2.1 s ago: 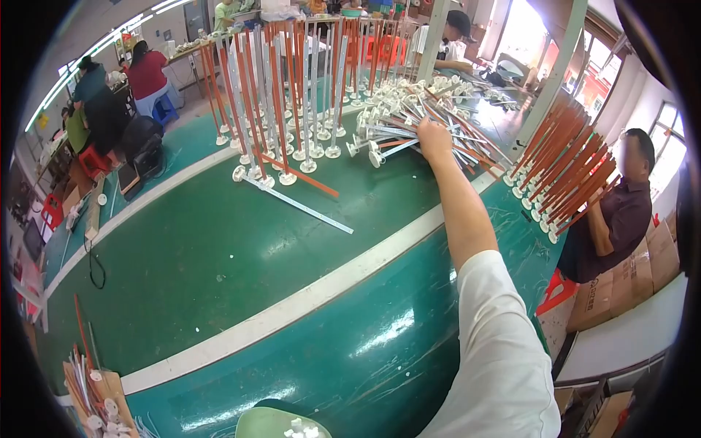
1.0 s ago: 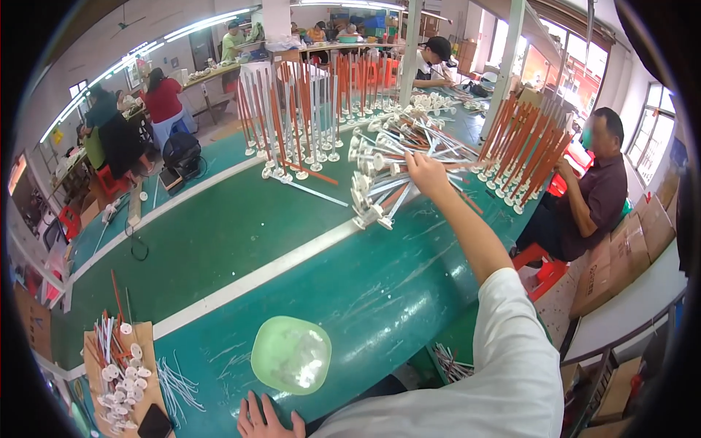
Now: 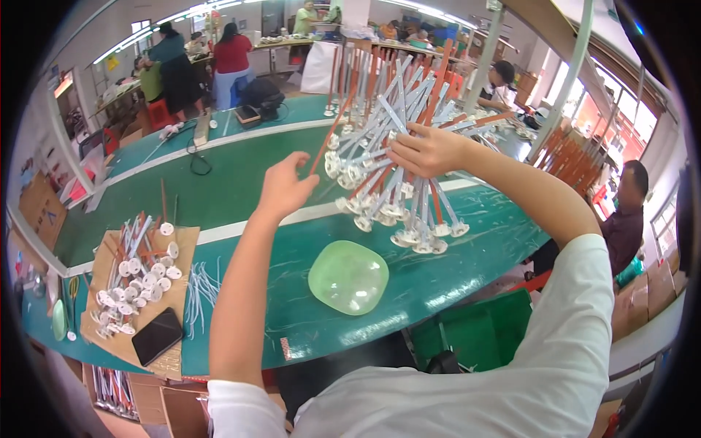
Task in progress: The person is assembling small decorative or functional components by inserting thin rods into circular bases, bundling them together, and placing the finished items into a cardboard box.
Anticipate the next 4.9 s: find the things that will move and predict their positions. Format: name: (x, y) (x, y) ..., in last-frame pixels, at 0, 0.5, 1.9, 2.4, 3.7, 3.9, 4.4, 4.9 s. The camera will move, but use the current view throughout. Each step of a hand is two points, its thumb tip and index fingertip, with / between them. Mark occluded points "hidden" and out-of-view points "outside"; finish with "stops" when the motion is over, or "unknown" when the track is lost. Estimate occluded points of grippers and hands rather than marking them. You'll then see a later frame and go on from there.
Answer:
large bundle of orange and white rods with round bases: (400, 159) (366, 156) (349, 164) (314, 168) (294, 184) (289, 182) (255, 189) (247, 189)
white rod with round base: hidden hidden hidden (436, 185) (406, 194) (414, 210) (362, 173) (359, 186)
orange rod with round base: hidden hidden hidden hidden (356, 172) (356, 172) (348, 201) (343, 188)
left hand: (319, 177)/(305, 159) (349, 164)/(354, 139) (369, 140)/(351, 124) (327, 159)/(308, 143) (314, 165)/(299, 149) (310, 161)/(292, 145) (262, 170)/(247, 160) (262, 176)/(238, 161)
right hand: (412, 160)/(396, 149) (378, 158)/(362, 154) (339, 164)/(363, 154) (305, 179)/(312, 158) (418, 202)/(400, 190) (418, 200)/(401, 195) (366, 204)/(366, 197) (370, 191)/(358, 183)

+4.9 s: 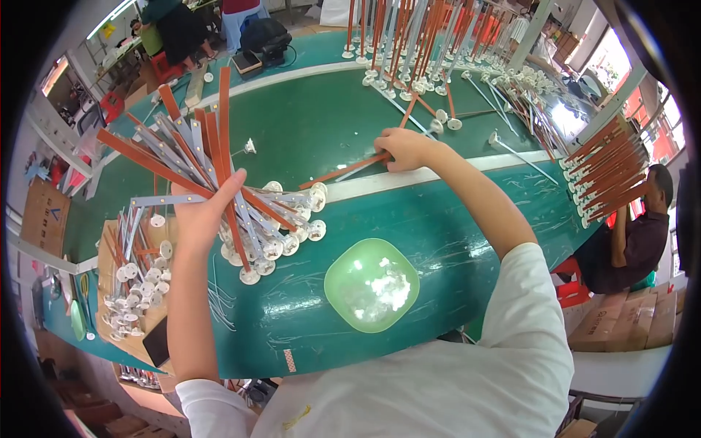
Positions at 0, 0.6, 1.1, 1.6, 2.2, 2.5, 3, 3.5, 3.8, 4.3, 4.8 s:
large bundle of orange and white rods with round bases: (225, 192) (200, 243) (187, 268) (312, 154) (313, 159) (311, 165) (319, 164) (321, 165) (322, 166) (331, 157) (351, 154)
white rod with round base: (378, 160) (315, 130) (323, 117) (362, 138) hidden hidden hidden hidden hidden hidden hidden
orange rod with round base: (356, 168) hidden hidden (372, 148) (383, 152) (389, 155) (389, 155) (389, 155) (389, 155) hidden hidden
orange rod with round base: (409, 113) (409, 113) (409, 113) (409, 113) (409, 113) (409, 113) (444, 117) (439, 118) (442, 92) (456, 47) (408, 122)
white rod with round base: (400, 107) (400, 107) (400, 107) (400, 107) (400, 107) (400, 107) (426, 111) (427, 117) (426, 100) (437, 60) (367, 130)
left hand: (240, 174)/(211, 153) (124, 227)/(129, 208) (129, 221)/(116, 204) (316, 108)/(310, 113) (330, 122)/(298, 118) (325, 137)/(282, 121) (332, 138)/(289, 123) (334, 139)/(290, 124) (332, 142)/(290, 127) (338, 112)/(302, 102) (373, 123)/(368, 100)
right hand: (393, 161)/(379, 149) (306, 140)/(295, 134) (305, 107)/(309, 107) (339, 129)/(339, 136) (316, 146)/(319, 151) (392, 120)/(389, 117) (427, 122)/(429, 119) (427, 123)/(429, 120) (426, 104)/(427, 102) (431, 40)/(434, 42) (368, 119)/(373, 125)

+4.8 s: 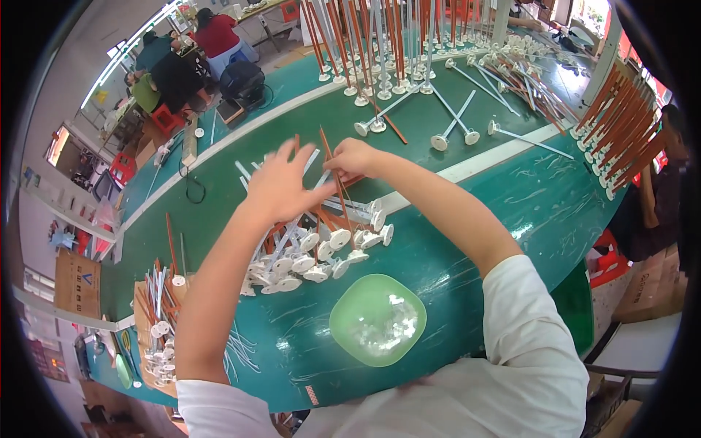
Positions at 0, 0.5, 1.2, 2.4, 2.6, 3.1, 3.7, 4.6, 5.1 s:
orange rod with round base: (335, 181) (319, 200) hidden hidden hidden hidden hidden hidden hidden
pair of rods with round bases: (394, 107) (394, 107) (394, 107) (395, 109) (399, 108) (428, 83) (485, 129) hidden hidden
left hand: (317, 179)/(306, 149) (282, 186)/(265, 171) (276, 186)/(259, 202) (314, 204)/(311, 191) (313, 204)/(310, 190) (308, 199)/(299, 170) (366, 133)/(355, 143) (344, 191)/(336, 180) (299, 306)/(292, 277)
right hand: (325, 164)/(333, 169) (313, 180)/(319, 180) (276, 208)/(310, 206) (381, 113)/(398, 113) (391, 116)/(403, 114) (409, 97)/(417, 96) (471, 80)/(461, 93) (376, 142)/(374, 139) (525, 140)/(515, 131)

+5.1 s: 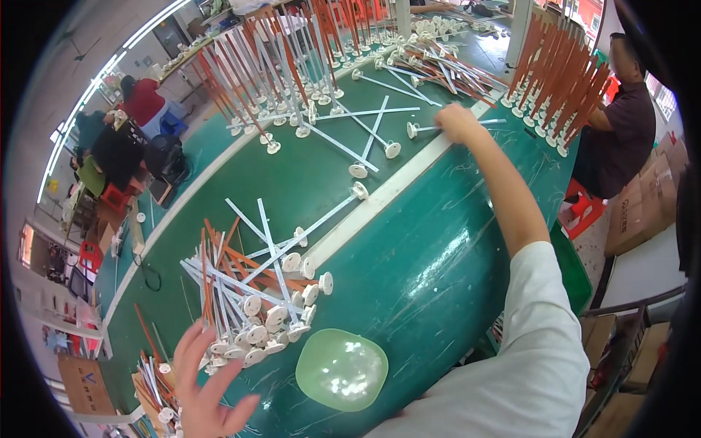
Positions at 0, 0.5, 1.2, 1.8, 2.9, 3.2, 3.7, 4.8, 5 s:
white rod with round base: (460, 125) (384, 135) (450, 153) (283, 234) hidden hidden hidden hidden hidden
white rod with round base: (373, 131) (371, 134) (453, 149) (276, 251) hidden hidden hidden hidden hidden
left hand: (248, 387)/(234, 363) (226, 410)/(220, 403) (229, 423)/(226, 419) outside (364, 429)/(352, 424) (364, 428)/(353, 421) (362, 426)/(345, 420) (413, 413)/(420, 406) (411, 410)/(411, 401)
right hand: (455, 131)/(442, 125) (392, 143)/(369, 144) (438, 178)/(437, 166) (314, 266)/(311, 259) (386, 210)/(404, 205) (467, 164)/(473, 171) (290, 291)/(287, 245) (428, 132)/(431, 125) (447, 83)/(450, 73)

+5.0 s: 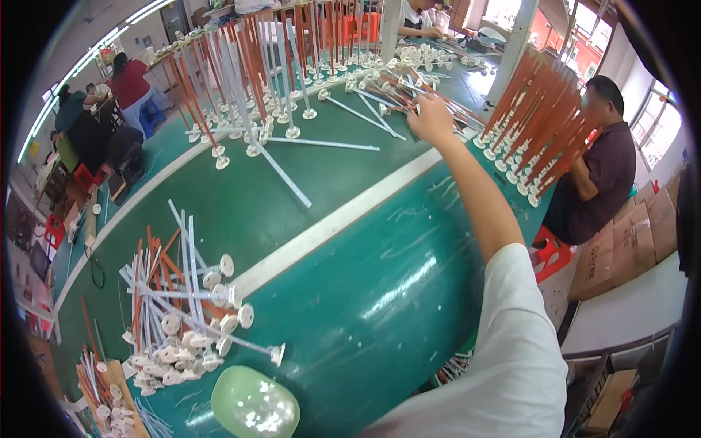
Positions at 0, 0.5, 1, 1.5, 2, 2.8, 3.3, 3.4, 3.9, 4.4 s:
loose pile of orange and white rods with round bases: (422, 96) (406, 96) (393, 101) (400, 101) stops
orange rod with round base: hidden hidden (492, 135) (492, 135) (492, 135) (502, 132) (509, 115) (512, 110) (540, 100) (511, 192)
left hand: outside outside/(297, 436) outside outside/(309, 432) outside/(306, 432) outside outside/(311, 436) outside/(314, 436) outside/(315, 436) outside/(319, 433)
right hand: (411, 112)/(417, 102) (409, 99)/(430, 98) (387, 96)/(394, 121) (385, 114)/(418, 103) (397, 156)/(395, 144) (481, 169)/(483, 164) (489, 155)/(491, 153) (493, 150)/(495, 147) (523, 141)/(528, 136) (524, 151)/(513, 151)

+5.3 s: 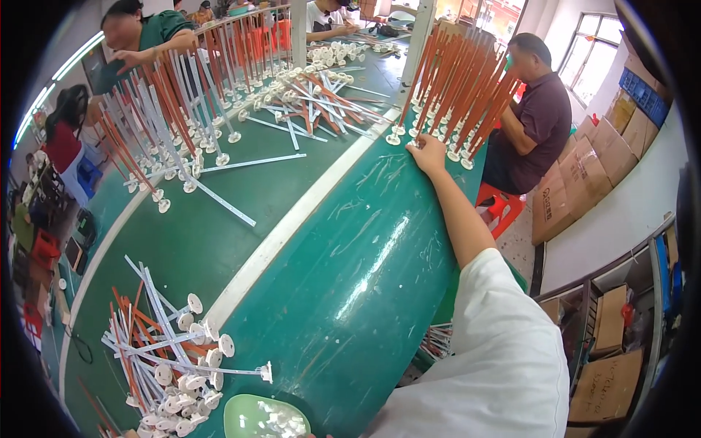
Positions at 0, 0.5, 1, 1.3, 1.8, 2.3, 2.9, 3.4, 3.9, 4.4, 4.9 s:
loose pile of orange and white rods with round bases: (318, 104) (318, 104) (318, 102) (312, 102) (318, 93) (307, 102) (301, 106) stops
left hand: outside/(332, 437) outside/(327, 436) outside/(317, 434) outside/(318, 432) outside/(324, 431) outside/(320, 430) outside/(327, 437) outside outside/(321, 437) outside/(323, 436) outside/(326, 431)
right hand: (406, 147)/(417, 141) (356, 121)/(362, 108) (366, 115)/(366, 110) (365, 111)/(364, 103) (363, 92)/(362, 92) (333, 119)/(335, 115) (296, 105)/(330, 87) (293, 116)/(311, 116) (283, 121)/(315, 107) (293, 111)/(320, 98) (298, 123)/(313, 110)

